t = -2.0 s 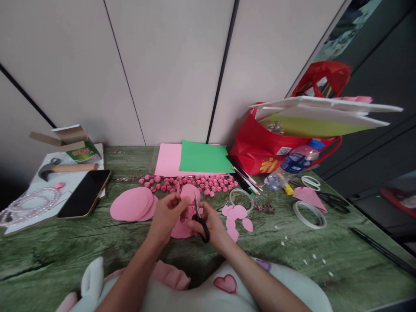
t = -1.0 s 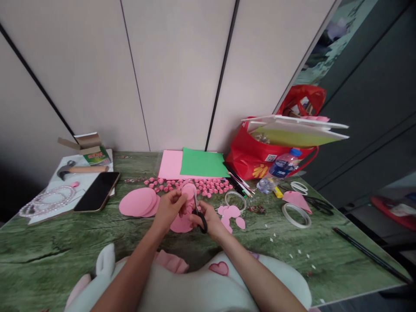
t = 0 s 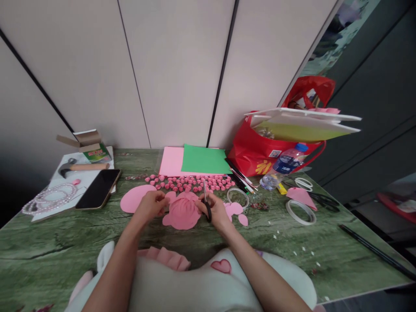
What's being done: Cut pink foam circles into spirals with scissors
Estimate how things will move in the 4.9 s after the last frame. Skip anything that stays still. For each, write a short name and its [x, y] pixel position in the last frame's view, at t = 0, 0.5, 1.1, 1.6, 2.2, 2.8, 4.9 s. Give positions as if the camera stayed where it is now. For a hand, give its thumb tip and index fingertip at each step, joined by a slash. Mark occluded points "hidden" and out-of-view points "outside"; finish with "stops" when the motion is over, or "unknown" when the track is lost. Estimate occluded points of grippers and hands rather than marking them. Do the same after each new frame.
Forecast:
black-handled scissors: [206, 202] [199, 207] [211, 199] [205, 202] stops
pink foam spiral: [185, 208] [184, 206] [189, 206] [186, 206] [187, 208] [187, 199] [190, 206]
small pink foam disc: [171, 197] [173, 191] [182, 196] [174, 186] [207, 197] [236, 207] [236, 207]
left hand: [174, 199]/[168, 204] [175, 192]/[173, 196] [182, 196]/[181, 202] [177, 190]/[175, 195] [187, 198]/[188, 191] [184, 189]/[186, 193] [186, 199]/[187, 195]
right hand: [195, 205]/[199, 202] [192, 211]/[196, 201] [201, 198]/[206, 194] [198, 204]/[203, 198] unknown

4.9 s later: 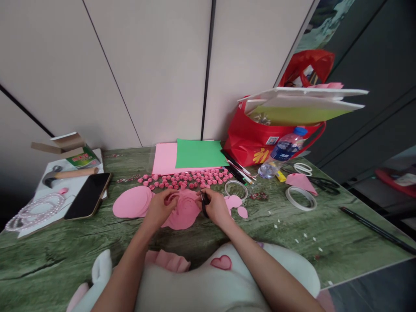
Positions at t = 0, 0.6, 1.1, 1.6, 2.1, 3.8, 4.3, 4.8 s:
black-handled scissors: [203, 198] [198, 204] [208, 195] [206, 196] [203, 200] [193, 186] [178, 185] [155, 176]
pink foam spiral: [186, 205] [184, 202] [185, 203] [186, 203] [177, 213] stops
large pink foam circle: [131, 203] [131, 203] [131, 203] [131, 203] [137, 200] hidden [109, 178] [98, 183]
left hand: [180, 199]/[181, 194] [179, 197]/[180, 194] [178, 197]/[179, 194] [179, 194]/[181, 188] [145, 197]/[139, 193] unknown
right hand: [197, 203]/[196, 196] [189, 210]/[190, 201] [194, 199]/[198, 192] [196, 199]/[199, 193] [204, 204]/[200, 196] [195, 191]/[189, 183] [182, 186]/[176, 181] [162, 178]/[154, 173]

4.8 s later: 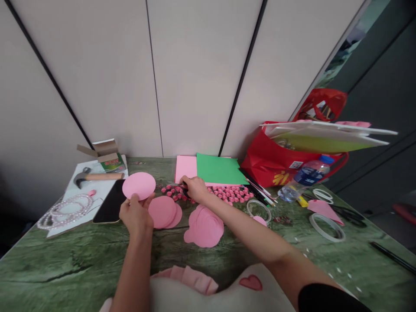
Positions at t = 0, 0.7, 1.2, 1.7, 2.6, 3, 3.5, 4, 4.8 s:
black-handled scissors: [183, 185] [210, 172] [236, 178] [272, 186] [223, 215] [225, 217] [224, 221] [228, 215] [228, 215]
large pink foam circle: [139, 186] [141, 185] [183, 186] [209, 184] [201, 186] [214, 194] stops
left hand: [140, 194]/[137, 196] [142, 193]/[141, 193] [176, 190]/[174, 191] [201, 191]/[196, 188] [202, 192]/[197, 189] [213, 201]/[209, 200] [210, 198]/[208, 199] [214, 203]/[213, 208] [214, 204]/[213, 211]
right hand: [189, 189]/[182, 183] [191, 176]/[185, 174] unknown

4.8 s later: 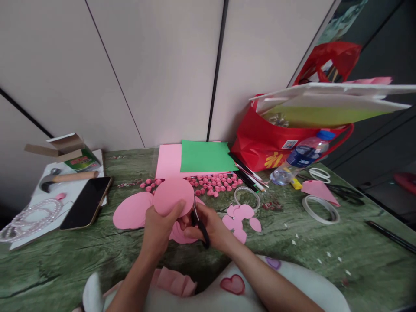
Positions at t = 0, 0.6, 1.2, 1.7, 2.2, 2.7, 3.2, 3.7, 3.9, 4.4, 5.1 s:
left hand: [183, 205]/[183, 213] [186, 205]/[187, 215] [184, 205]/[185, 216] [184, 203]/[184, 219] [190, 209]/[185, 217] [191, 208]/[184, 227] [188, 205]/[189, 220] [191, 209]/[185, 225] [190, 207]/[184, 224] [186, 209]/[180, 226] [185, 207]/[179, 225]

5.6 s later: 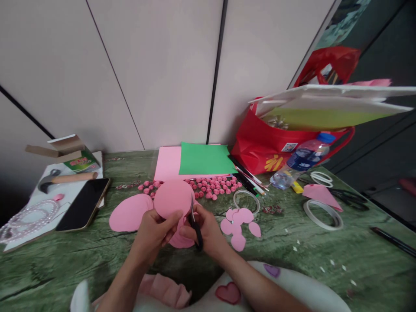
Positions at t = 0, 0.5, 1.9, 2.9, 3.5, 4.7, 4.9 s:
left hand: [183, 212]/[175, 232] [179, 208]/[175, 223] [181, 211]/[173, 227] [183, 212]/[175, 229] [183, 212]/[175, 227] [182, 210]/[171, 226] [181, 210]/[171, 226]
right hand: [178, 236]/[188, 220] [178, 234]/[188, 222] [181, 230]/[186, 221] [178, 236]/[186, 218] [179, 234]/[187, 218] [180, 227]/[186, 220] [180, 227]/[186, 221]

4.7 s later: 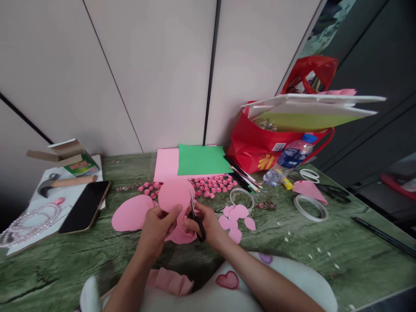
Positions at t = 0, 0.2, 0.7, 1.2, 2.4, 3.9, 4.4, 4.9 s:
left hand: [184, 206]/[174, 222] [183, 206]/[174, 222] [181, 205]/[182, 217] [184, 209]/[178, 227] [182, 208]/[182, 220] [182, 206]/[175, 220] stops
right hand: [183, 222]/[187, 217] [183, 222]/[187, 217] [181, 228]/[186, 219] [180, 230]/[188, 216] [181, 228]/[187, 218] [181, 229]/[187, 217] stops

